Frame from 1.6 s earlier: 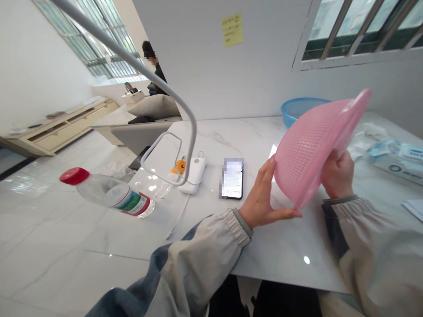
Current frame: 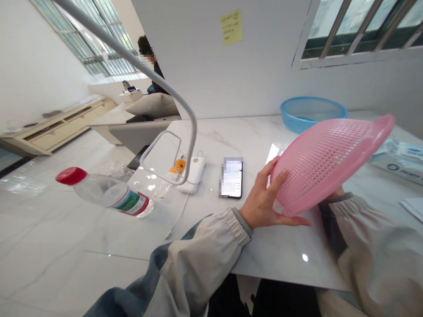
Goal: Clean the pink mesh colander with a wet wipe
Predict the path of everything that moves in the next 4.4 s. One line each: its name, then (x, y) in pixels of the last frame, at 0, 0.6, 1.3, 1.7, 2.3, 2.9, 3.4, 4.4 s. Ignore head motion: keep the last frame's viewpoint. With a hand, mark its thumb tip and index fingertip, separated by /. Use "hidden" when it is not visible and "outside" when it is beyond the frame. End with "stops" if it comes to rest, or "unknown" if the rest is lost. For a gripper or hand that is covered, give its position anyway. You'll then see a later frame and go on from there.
pink mesh colander: (327, 163) (352, 163) (347, 152) (292, 134) (328, 109) (319, 112) (342, 108) (320, 114)
white wet wipe: hidden hidden hidden (293, 173) (287, 168) (281, 171) (294, 173) (288, 185)
left hand: (309, 234)/(285, 171) (313, 226)/(302, 183) (311, 215)/(297, 177) (289, 189)/(250, 152) (289, 185)/(277, 167) (280, 177)/(274, 183) (292, 195)/(283, 179) (281, 180)/(282, 179)

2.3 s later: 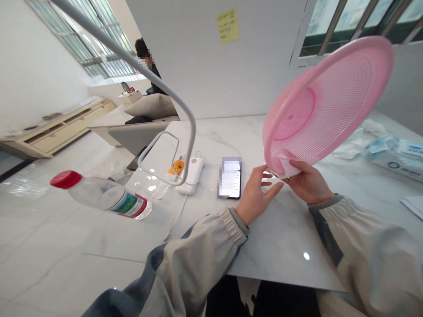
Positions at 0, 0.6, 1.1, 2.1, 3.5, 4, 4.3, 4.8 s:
pink mesh colander: (324, 107) (315, 111) (338, 107) (316, 112) (285, 121) (270, 130) (295, 131) (298, 122)
white wet wipe: (284, 167) (278, 171) (291, 172) (285, 185) (269, 178) (259, 177) (253, 176) (262, 172)
left hand: (286, 185)/(274, 167) (276, 177)/(271, 184) (289, 195)/(280, 179) (277, 180)/(279, 179) (286, 177)/(282, 190) (269, 174)/(269, 179) (264, 173)/(263, 178) (276, 174)/(272, 170)
right hand: (289, 160)/(285, 155) (292, 159)/(284, 159) (298, 156)/(295, 156) (294, 159)/(293, 158) (275, 172)/(275, 181) (288, 159)/(280, 156) (291, 159)/(288, 151) (293, 163)/(292, 153)

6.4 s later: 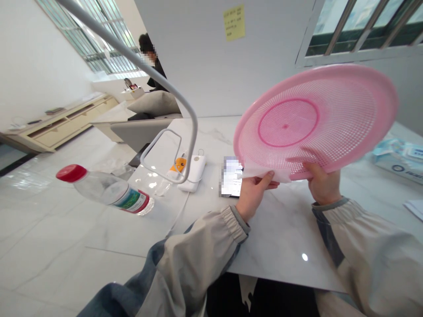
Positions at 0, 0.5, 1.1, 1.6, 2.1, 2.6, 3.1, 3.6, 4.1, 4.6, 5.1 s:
pink mesh colander: (315, 122) (298, 126) (333, 138) (333, 138) (337, 142) (348, 158) (327, 134) (313, 119) (295, 128) (297, 134) (305, 144)
white wet wipe: (260, 173) (253, 174) (260, 178) (268, 179) (275, 170) (283, 172) (263, 163) (264, 166) (266, 172) (269, 175) (273, 176)
left hand: (276, 171)/(274, 176) (266, 168)/(263, 170) (284, 174)/(282, 176) (283, 176)/(279, 176) (283, 176)/(280, 182) (289, 180)/(285, 191) (270, 167)/(269, 185) (269, 172)/(267, 196) (272, 178)/(276, 183) (274, 179)/(262, 162) (269, 184)/(268, 173)
right hand: (303, 161)/(304, 150) (284, 168)/(288, 186) (277, 175)/(273, 174) (280, 171)/(273, 170) (287, 169)/(287, 170) (294, 162)/(294, 161) (275, 191)/(275, 205) (281, 165)/(272, 166) (285, 168)/(286, 152) (288, 170)/(288, 156) (320, 149)/(321, 145)

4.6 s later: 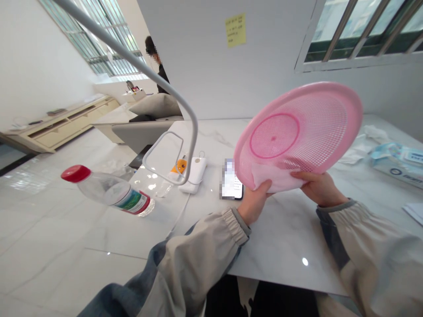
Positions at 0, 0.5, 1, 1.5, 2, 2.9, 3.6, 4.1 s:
pink mesh colander: (298, 137) (306, 146) (299, 148) (294, 147) (290, 147) (296, 151) (306, 159) (312, 160)
left hand: (276, 180)/(264, 164) (271, 186)/(270, 174) (270, 189)/(271, 177) (269, 189)/(268, 175) (268, 186)/(265, 176) (266, 183)/(260, 169) (262, 180)/(261, 166) (263, 180)/(265, 181)
right hand: (289, 171)/(290, 158) (321, 151)/(322, 148) (318, 150)/(313, 148) (313, 153)/(308, 151) (306, 156)/(309, 153) (310, 155)/(305, 151) (331, 149)/(330, 150) (334, 150)/(335, 151)

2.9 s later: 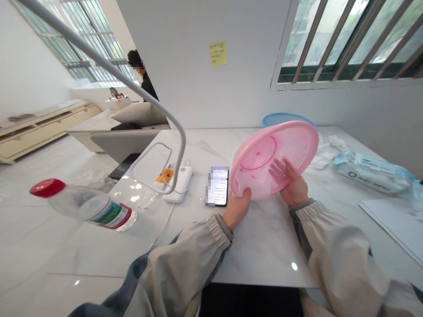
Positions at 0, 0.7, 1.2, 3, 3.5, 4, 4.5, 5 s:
pink mesh colander: (274, 159) (282, 166) (287, 167) (295, 167) (290, 161) (290, 167) (288, 162) (287, 163)
left hand: (249, 189)/(244, 176) (245, 186)/(244, 174) (246, 186)/(249, 188) (250, 186)/(256, 183) (251, 187)/(255, 184) (252, 184)/(257, 183) (251, 187)/(254, 185) (252, 189)/(252, 188)
right hand: (285, 162)/(282, 159) (301, 157)/(301, 158) (303, 157)/(304, 159) (306, 160)/(305, 160) (296, 159)/(295, 155) (304, 158)/(306, 154) (298, 157)/(292, 156) (299, 159)/(292, 156)

